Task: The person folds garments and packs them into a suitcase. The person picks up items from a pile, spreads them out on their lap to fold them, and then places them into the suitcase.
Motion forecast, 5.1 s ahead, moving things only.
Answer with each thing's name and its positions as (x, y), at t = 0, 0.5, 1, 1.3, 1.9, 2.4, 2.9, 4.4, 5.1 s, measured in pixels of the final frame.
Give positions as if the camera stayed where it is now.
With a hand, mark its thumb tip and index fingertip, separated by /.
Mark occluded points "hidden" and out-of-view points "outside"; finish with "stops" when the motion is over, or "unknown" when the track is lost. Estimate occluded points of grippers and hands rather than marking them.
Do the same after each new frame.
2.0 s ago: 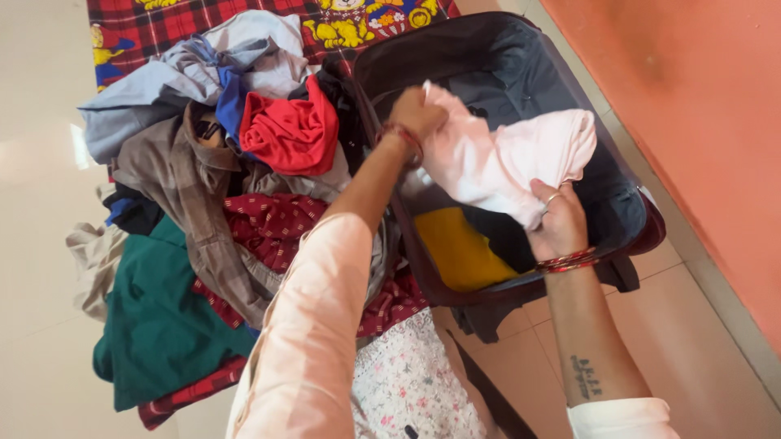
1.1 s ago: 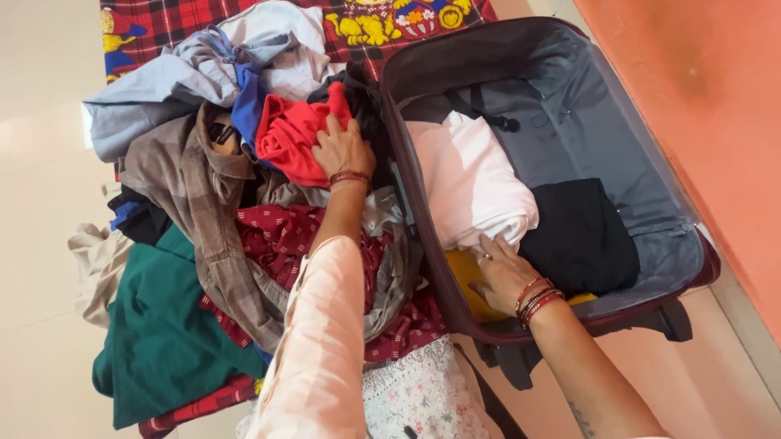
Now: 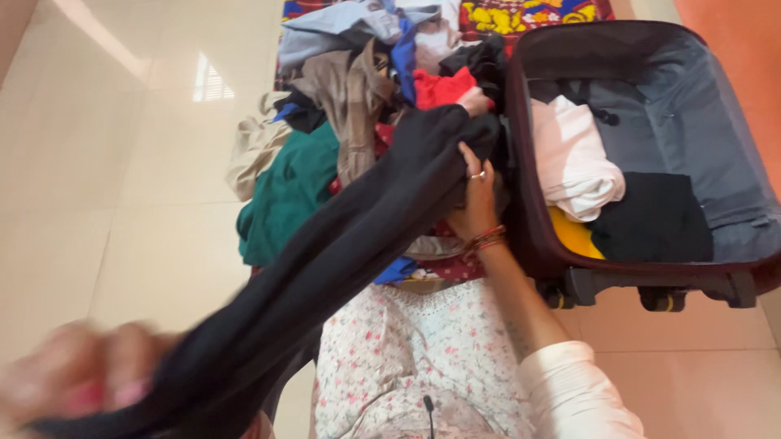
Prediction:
black T-shirt: (348, 244) (346, 292) (425, 322) (423, 316) (418, 344) (402, 326) (402, 308) (427, 367) (420, 371)
left hand: (124, 361)/(164, 352) (52, 375)/(85, 366) (338, 328)/(322, 299) (369, 288)/(343, 269) (323, 321)/(308, 300) (292, 253)/(294, 266) (373, 382)/(363, 325) (398, 284)/(390, 247) (386, 285)/(390, 276)
right hand: (443, 197)/(463, 151) (597, 278)/(586, 241) (539, 361)/(552, 322) (509, 330)/(528, 293) (543, 335)/(555, 309) (495, 250)/(496, 236) (500, 337)/(512, 313) (497, 288)/(514, 256) (470, 278)/(476, 261)

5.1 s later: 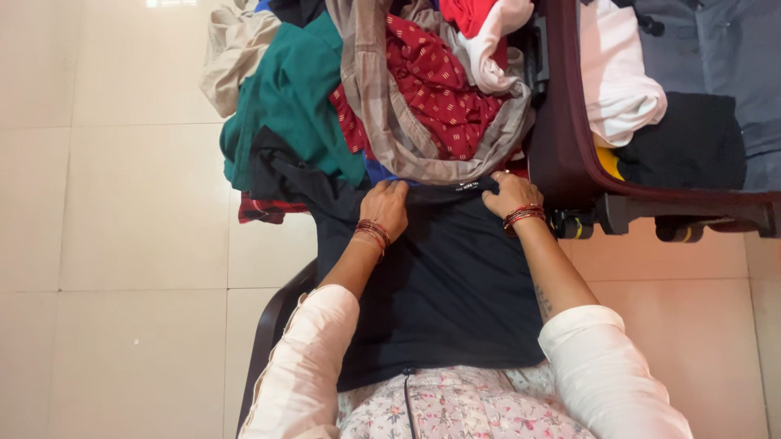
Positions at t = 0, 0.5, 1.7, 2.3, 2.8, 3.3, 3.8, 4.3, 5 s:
black T-shirt: (439, 280) (445, 263) (446, 246) (421, 231) (439, 223) (430, 233) (452, 224) (454, 237) (437, 227)
left hand: (400, 200)/(404, 190) (408, 150)/(412, 148) (383, 172)/(390, 158) (540, 202)/(531, 183) (531, 174)/(535, 177) (490, 255)/(481, 202) (400, 304)/(386, 295) (349, 313)/(355, 299) (402, 294)/(403, 288)
right hand: (487, 194)/(494, 177) (502, 160)/(520, 141) (505, 183)/(511, 151) (585, 228)/(574, 229) (577, 210)/(571, 210) (557, 228)/(554, 233) (511, 294)/(511, 276) (551, 291)/(540, 272) (489, 300)/(506, 251)

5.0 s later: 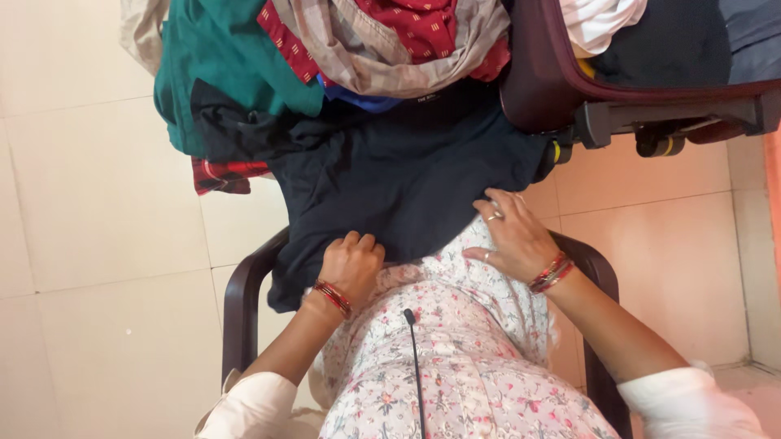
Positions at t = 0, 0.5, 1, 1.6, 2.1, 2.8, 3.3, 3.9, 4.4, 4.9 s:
black T-shirt: (403, 189) (413, 208) (426, 226) (412, 231) (405, 225) (401, 186) stops
maroon patterned tunic: (409, 24) (409, 24) (409, 24) (409, 24) (409, 24) (409, 24) (388, 16) outside (421, 107) (434, 110)
brown plaid shirt: (342, 59) (342, 59) (342, 59) (342, 59) (342, 59) (342, 59) (342, 59) outside outside outside
left hand: (376, 265)/(376, 258) (374, 331)/(378, 310) (352, 328)/(324, 306) (318, 207)/(313, 201) (299, 127)/(270, 109) (316, 60)/(272, 36) (354, 60)/(311, 1) (374, 64)/(301, 17) (347, 99)/(331, 58) (347, 78)/(332, 63)
right hand: (467, 258)/(479, 204) (564, 248)/(556, 234) (511, 305)/(521, 218) (491, 220)/(506, 156) (416, 183)/(425, 135) (406, 47)/outside (422, 48)/(424, 30) outside (426, 169)/(458, 63) outside

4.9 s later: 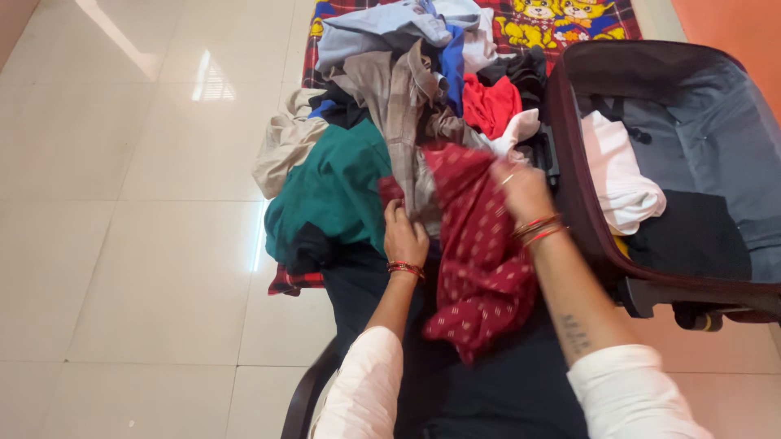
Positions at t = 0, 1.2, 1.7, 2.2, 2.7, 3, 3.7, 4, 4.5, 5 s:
maroon patterned tunic: (478, 250) (476, 371) (476, 371) (476, 371) (476, 371) (483, 383) (455, 292) (453, 296) (453, 340) (507, 330)
brown plaid shirt: (397, 110) (422, 100) (394, 82) (405, 78) (418, 133) stops
bright red garment: (491, 104) (491, 104) (472, 55) (505, 141) stops
crumpled off-white garment: (516, 132) (516, 132) (438, 56) (487, 112) stops
left hand: (416, 222)/(406, 209) (445, 206)/(409, 144) (425, 169)/(382, 116) (430, 166)/(391, 113) (436, 253)/(401, 222) (451, 312)/(438, 297) (433, 307)/(384, 284) (409, 293)/(415, 287) (402, 330)/(433, 314) (440, 387)/(433, 374)
right hand: (497, 166)/(496, 175) (491, 206)/(550, 158) (441, 121)/(447, 91) (460, 160)/(480, 147) (484, 282)/(492, 263) (480, 305)/(479, 290) (495, 332)/(514, 292) (474, 363)/(463, 353) (487, 330)/(497, 264) (576, 329)/(573, 306)

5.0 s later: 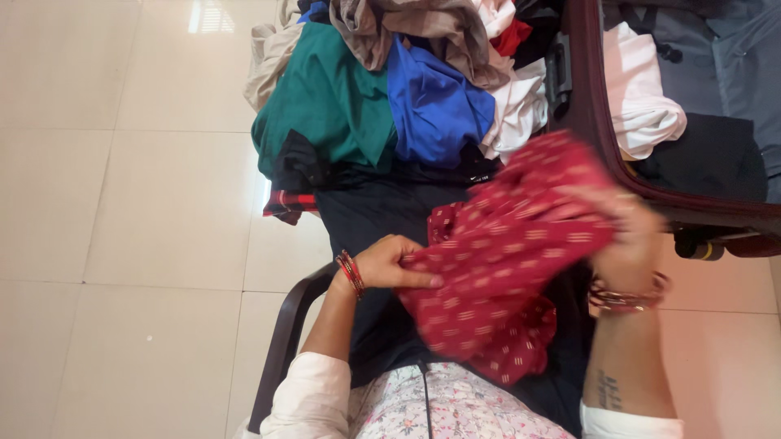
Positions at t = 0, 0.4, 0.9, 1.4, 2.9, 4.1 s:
maroon patterned tunic: (506, 256) (595, 243) (605, 255) (468, 193) (445, 237) (450, 285)
left hand: (434, 285)/(428, 277) (458, 261)/(458, 229) (414, 225)/(425, 218) unknown
right hand: (572, 223)/(571, 199) (705, 226)/(699, 211) (728, 231)/(747, 200) (529, 295)/(523, 261) (530, 258)/(550, 221) (499, 180)/(495, 173)

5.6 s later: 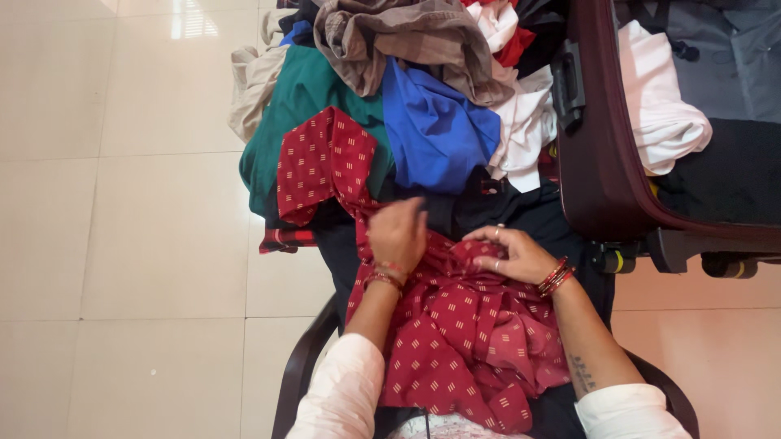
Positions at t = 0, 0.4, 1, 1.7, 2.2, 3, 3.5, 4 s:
maroon patterned tunic: (458, 317) (460, 305) (472, 294) (434, 155) (411, 189) (405, 218) (416, 229) (420, 254)
left hand: (422, 218)/(412, 205) (436, 194)/(418, 174) (346, 201)/(341, 194) (375, 41)/outside (423, 277)/(384, 229) (440, 352)/(416, 328) (431, 341)/(426, 333) (404, 348)/(396, 350)
right hand: (479, 259)/(468, 239) (513, 227)/(516, 213) (568, 225)/(581, 201) (538, 93)/(594, 23) (502, 264)/(512, 236) (520, 284)/(539, 252) (495, 344)/(499, 320) (534, 415)/(547, 422)

